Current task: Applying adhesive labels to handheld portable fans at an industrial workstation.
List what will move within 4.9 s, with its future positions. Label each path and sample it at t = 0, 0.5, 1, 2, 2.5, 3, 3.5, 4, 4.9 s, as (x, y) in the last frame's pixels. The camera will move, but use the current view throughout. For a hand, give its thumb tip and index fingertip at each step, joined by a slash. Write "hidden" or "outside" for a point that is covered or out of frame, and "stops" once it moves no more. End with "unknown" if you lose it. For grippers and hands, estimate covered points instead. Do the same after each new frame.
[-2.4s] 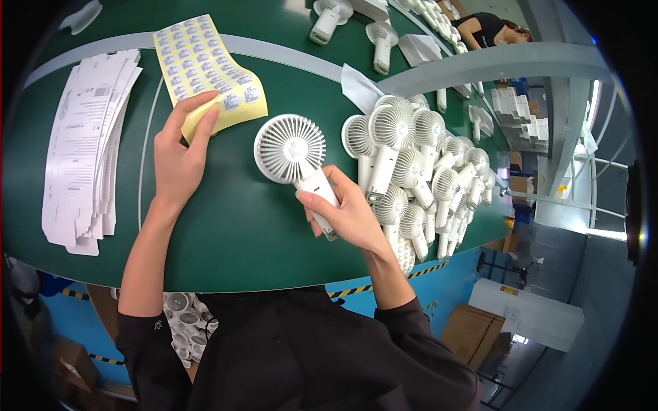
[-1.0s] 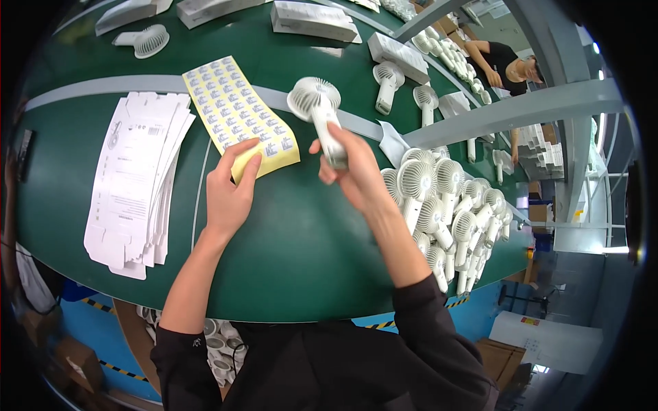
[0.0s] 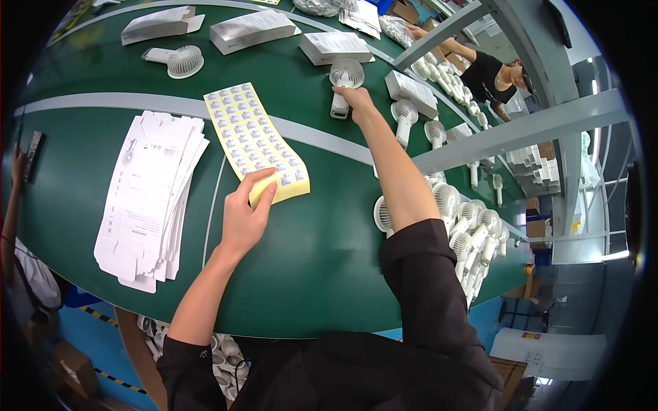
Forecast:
yellow sheet of labels: (254, 142) (253, 142) (246, 145) (268, 150) (272, 149) (272, 154) (268, 146) (269, 148) (275, 154)
white handheld fan: (344, 85) (369, 102) stops
white handheld fan: (177, 61) (177, 61) (184, 53) (292, 65) (386, 202) (358, 214) (352, 165) (390, 141) (390, 141)
right hand: (333, 86)/(338, 90) (339, 72)/(357, 69) (188, 72)/(194, 55) (268, 83)/(276, 82) (333, 193)/(324, 185) (324, 228)/(322, 219) (335, 156)/(323, 165) (393, 195)/(398, 190) (399, 237)/(405, 229)

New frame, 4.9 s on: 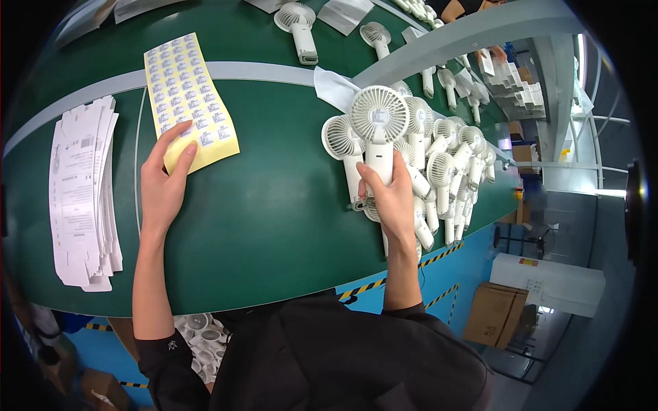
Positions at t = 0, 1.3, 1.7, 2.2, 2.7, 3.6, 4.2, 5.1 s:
yellow sheet of labels: (189, 101) (222, 102) (227, 114) (254, 111) (156, 111) (193, 125) (187, 121) (207, 92)
white handheld fan: (379, 136) (216, 164) (194, 176) (189, 157) (240, 58) (365, 35) stops
white handheld fan: (344, 152) (344, 152) (344, 152) (344, 152) (344, 152) (347, 150) (293, 135) (197, 168)
left hand: (193, 146)/(191, 126) (234, 191)/(239, 163) (230, 193)/(235, 147) (209, 189)/(217, 160) (142, 145)/(184, 131) (177, 155)/(198, 155) (208, 160)/(220, 153) (197, 183)/(210, 151)
right hand: (361, 164)/(369, 155) (234, 192)/(218, 187) (221, 219)/(212, 210) (199, 213)/(209, 181) (242, 81)/(243, 78) (344, 167)/(364, 170) (272, 170)/(283, 154) (199, 214)/(216, 184)

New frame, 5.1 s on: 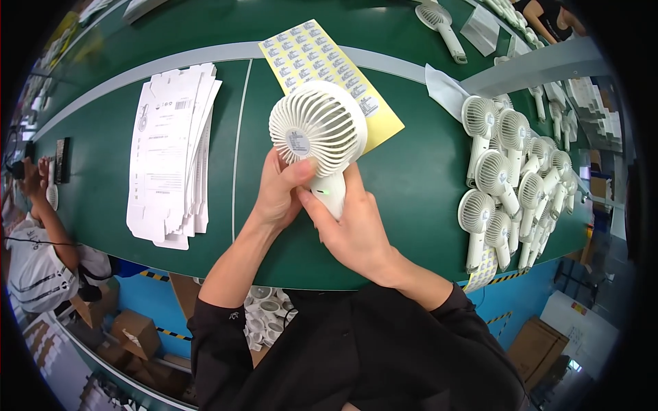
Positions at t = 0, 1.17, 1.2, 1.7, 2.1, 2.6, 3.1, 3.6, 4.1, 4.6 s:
yellow sheet of labels: (327, 74) (336, 83) (333, 82) (282, 79) (280, 77) (317, 90) (328, 96) (337, 98) (372, 82) (356, 81)
white handheld fan: (321, 149) (309, 157) (310, 155) (369, 102) (408, 9) (463, 38) stops
white handheld fan: (496, 179) (496, 179) (496, 179) (496, 179) (496, 179) (496, 179) (497, 180) (498, 151) (374, 154) (354, 152)
left hand: (312, 163)/(323, 133) (318, 150)/(329, 126) (314, 148)/(329, 130) (256, 116)/(278, 110) (273, 115)/(283, 110) (309, 132)/(325, 117) (313, 138)/(330, 131) (320, 144)/(335, 129) (396, 173)/(395, 154) (378, 170)/(378, 144)
right hand: (306, 193)/(326, 166) (326, 184)/(315, 183) (326, 181)/(315, 177) (369, 122)/(353, 121) (391, 24)/(392, 36) (478, 120)/(481, 119) (496, 199)/(509, 180) (478, 165)/(481, 160) (367, 199)/(364, 175) (354, 201)/(347, 184)

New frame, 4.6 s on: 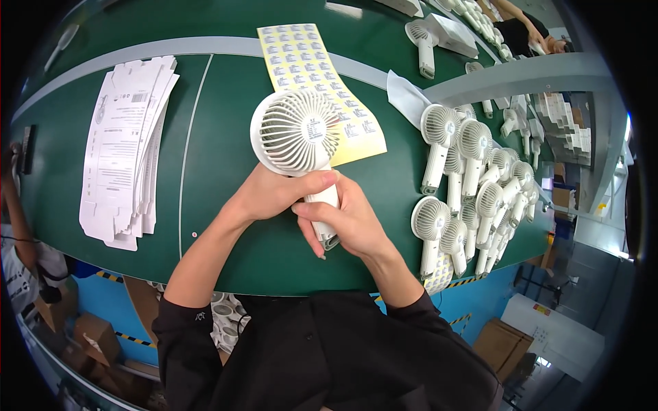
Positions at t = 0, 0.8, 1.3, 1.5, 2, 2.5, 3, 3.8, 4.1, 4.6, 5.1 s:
yellow sheet of labels: (314, 82) (294, 72) (316, 69) (321, 75) (301, 71) (260, 72) (259, 75) (289, 85) (307, 91) (278, 79) (228, 59)
white handheld fan: (303, 154) (313, 156) (317, 132) (313, 133) (321, 122) (335, 95) (388, 21) (421, 37) stops
white handheld fan: (430, 230) (430, 230) (430, 230) (430, 230) (430, 230) (430, 230) (429, 231) (428, 231) (415, 225) (364, 136) (306, 41)
left hand: (329, 174)/(331, 147) (309, 142)/(302, 107) (246, 149)/(297, 98) (245, 154)/(300, 100) (265, 131)/(302, 104) (275, 108)/(297, 101) (266, 104)/(287, 101) (286, 124)/(295, 112) (290, 128)/(298, 118) (286, 118)/(299, 108) (256, 94)/(262, 75)
right hand: (302, 206)/(296, 187) (297, 197)/(313, 182) (317, 177)/(336, 150) (317, 182)/(332, 148) (317, 161)/(335, 136) (346, 120)/(335, 115) (380, 35)/(382, 38) (420, 251)/(443, 244) (410, 247)/(428, 235) (355, 168)/(354, 158) (297, 75)/(301, 73)

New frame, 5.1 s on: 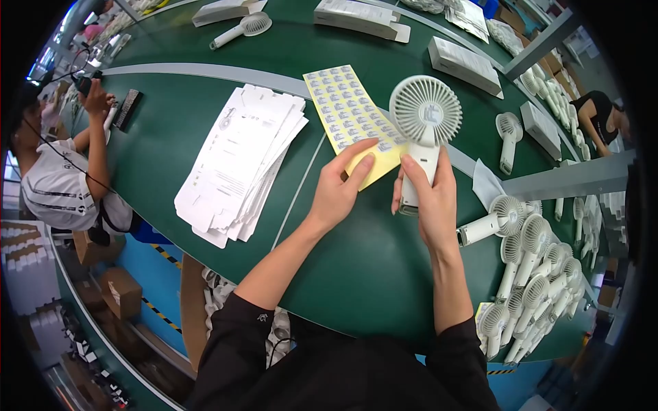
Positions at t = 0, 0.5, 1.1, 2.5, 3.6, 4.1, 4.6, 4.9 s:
yellow sheet of labels: (352, 121) (361, 125) (366, 127) (362, 128) (375, 130) (387, 121) (393, 124) (392, 126)
white handheld fan: (423, 136) (479, 128) (512, 133) (518, 150) stops
white handheld fan: (245, 29) (245, 29) (245, 29) (245, 29) (392, 36) (462, 194) (458, 181) (453, 181)
left hand: (370, 159)/(377, 143) (359, 163)/(369, 149) (361, 161)/(365, 150) (382, 167)/(386, 159) (376, 163)/(382, 150) (376, 147)/(381, 136) (379, 153)/(383, 141) (377, 160)/(385, 152)
right hand: (408, 157)/(410, 154) (453, 136)/(445, 134) (479, 135)/(465, 127) (333, 61)/(338, 59) (380, 35)/(375, 39) (440, 199)/(430, 191) (440, 196)/(426, 183) (439, 202)/(423, 190)

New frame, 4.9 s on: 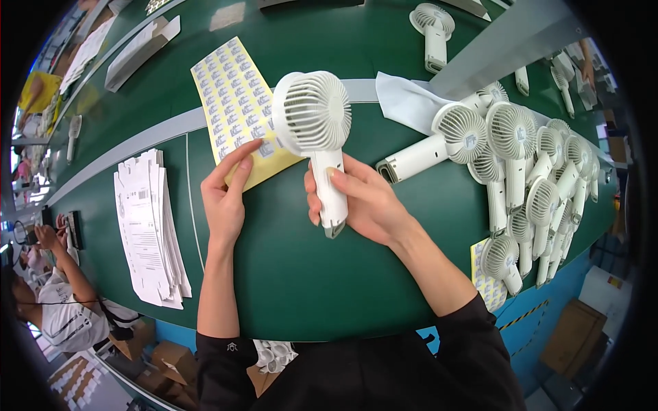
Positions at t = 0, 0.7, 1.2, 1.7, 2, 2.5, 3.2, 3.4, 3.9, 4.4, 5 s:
yellow sheet of labels: (244, 111) (234, 105) (230, 88) (255, 110) (240, 106) (242, 107) (285, 125) (268, 123) (256, 133) (258, 135) (263, 132)
white handheld fan: (319, 141) (154, 331) hidden hidden hidden hidden hidden hidden hidden hidden hidden
white handheld fan: (440, 142) (440, 142) (440, 142) (440, 142) (440, 142) (440, 142) (440, 142) (441, 143) (390, 185) (276, 208) (284, 200)
left hand: (247, 159)/(255, 142) (274, 135)/(282, 117) (287, 114)/(295, 97) (277, 139)/(287, 122) (274, 145)/(286, 132) (253, 157)/(257, 132) (294, 189)/(297, 163) (282, 178)/(280, 154) (270, 182)/(270, 157) (288, 212)/(295, 185) (300, 210)/(302, 180)
right hand: (332, 170)/(309, 163) (212, 307)/(205, 275) (203, 347)/(196, 341) (152, 101)/(166, 103) (219, 80)/(232, 85) (306, 125)/(317, 99) (346, 189)/(345, 163) (404, 164)/(419, 141) (395, 229)/(409, 196) (297, 237)/(290, 221) (300, 233)/(293, 218)

